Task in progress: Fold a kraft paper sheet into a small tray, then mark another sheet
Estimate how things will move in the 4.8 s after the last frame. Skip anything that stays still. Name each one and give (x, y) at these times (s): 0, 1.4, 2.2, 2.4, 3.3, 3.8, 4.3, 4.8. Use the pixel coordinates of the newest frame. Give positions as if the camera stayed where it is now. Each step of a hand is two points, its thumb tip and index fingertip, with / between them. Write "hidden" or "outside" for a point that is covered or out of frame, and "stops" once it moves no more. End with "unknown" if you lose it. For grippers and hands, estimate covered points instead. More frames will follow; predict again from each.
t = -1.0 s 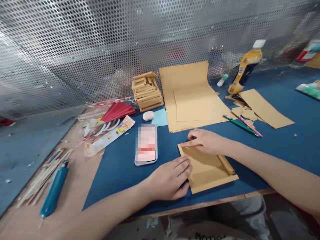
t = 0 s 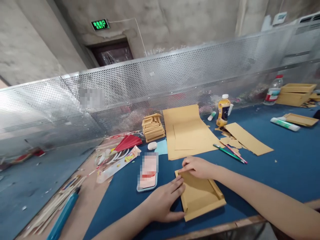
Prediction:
left hand: (184, 219)/(186, 187) (190, 168)/(196, 164) (189, 170)/(200, 165) (189, 170)/(199, 164) (189, 171)/(198, 164) (190, 171)/(197, 164) (191, 172)/(200, 164) (190, 171)/(201, 165)
right hand: (189, 169)/(179, 173) (192, 168)/(186, 161) (205, 170)/(210, 174) (206, 170)/(211, 174) (203, 171)/(213, 175) (203, 171)/(214, 175) (203, 172)/(213, 174) (203, 169)/(209, 170)

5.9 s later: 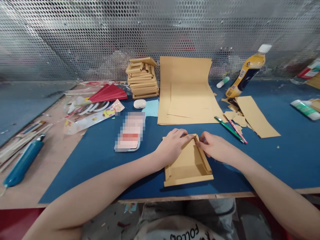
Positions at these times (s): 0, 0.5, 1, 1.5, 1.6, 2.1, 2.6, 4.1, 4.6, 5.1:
left hand: (181, 141)/(194, 136) (182, 141)/(194, 136) (181, 142)/(194, 138) (183, 142)/(194, 137) (184, 142)/(194, 136) (184, 145)/(192, 140) (177, 156)/(191, 147) (188, 155)/(193, 143) (190, 169)/(190, 145) (187, 169)/(189, 146)
right hand: (197, 141)/(201, 144) (197, 141)/(201, 144) (196, 141)/(201, 143) (197, 142)/(200, 143) (197, 142)/(200, 143) (194, 140)/(198, 140) (192, 138)/(194, 139) (187, 189)/(188, 190) (193, 186)/(191, 180) (200, 151)/(200, 150)

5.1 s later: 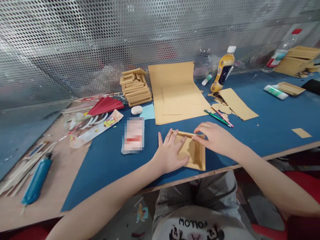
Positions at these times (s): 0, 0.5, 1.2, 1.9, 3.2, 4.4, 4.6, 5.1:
right hand: (195, 138)/(195, 138) (194, 133)/(192, 135) (210, 147)/(202, 148) (205, 148)/(201, 151) (205, 170)/(199, 164) (202, 165)/(194, 164) (200, 165)/(194, 164) (202, 168)/(194, 165)

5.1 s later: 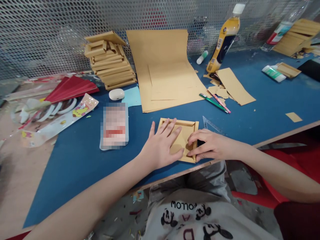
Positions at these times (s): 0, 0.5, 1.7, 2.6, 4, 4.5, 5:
right hand: (198, 160)/(189, 157) (196, 160)/(194, 160) (195, 157)/(191, 158) (194, 156)/(190, 153) (194, 157)/(190, 139) stops

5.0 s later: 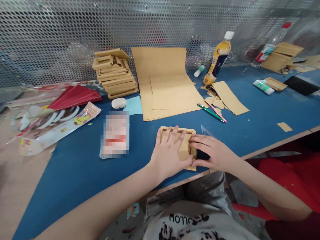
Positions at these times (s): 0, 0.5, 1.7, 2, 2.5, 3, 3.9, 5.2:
left hand: (193, 155)/(185, 132) (192, 154)/(186, 133) (188, 150)/(185, 132) unknown
right hand: (193, 166)/(189, 147) (197, 149)/(196, 141) (192, 138)/(197, 137) (193, 144)/(192, 136) (192, 148)/(190, 138) (194, 134)/(195, 132) (193, 139)/(192, 134) (192, 140)/(189, 137)

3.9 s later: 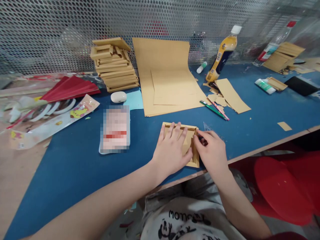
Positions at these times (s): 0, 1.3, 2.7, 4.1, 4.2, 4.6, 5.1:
right hand: (196, 136)/(195, 131) (195, 136)/(192, 134) (197, 144)/(194, 141) (197, 162)/(190, 151) (197, 161)/(191, 152) (194, 161)/(190, 159) (195, 161)/(188, 155)

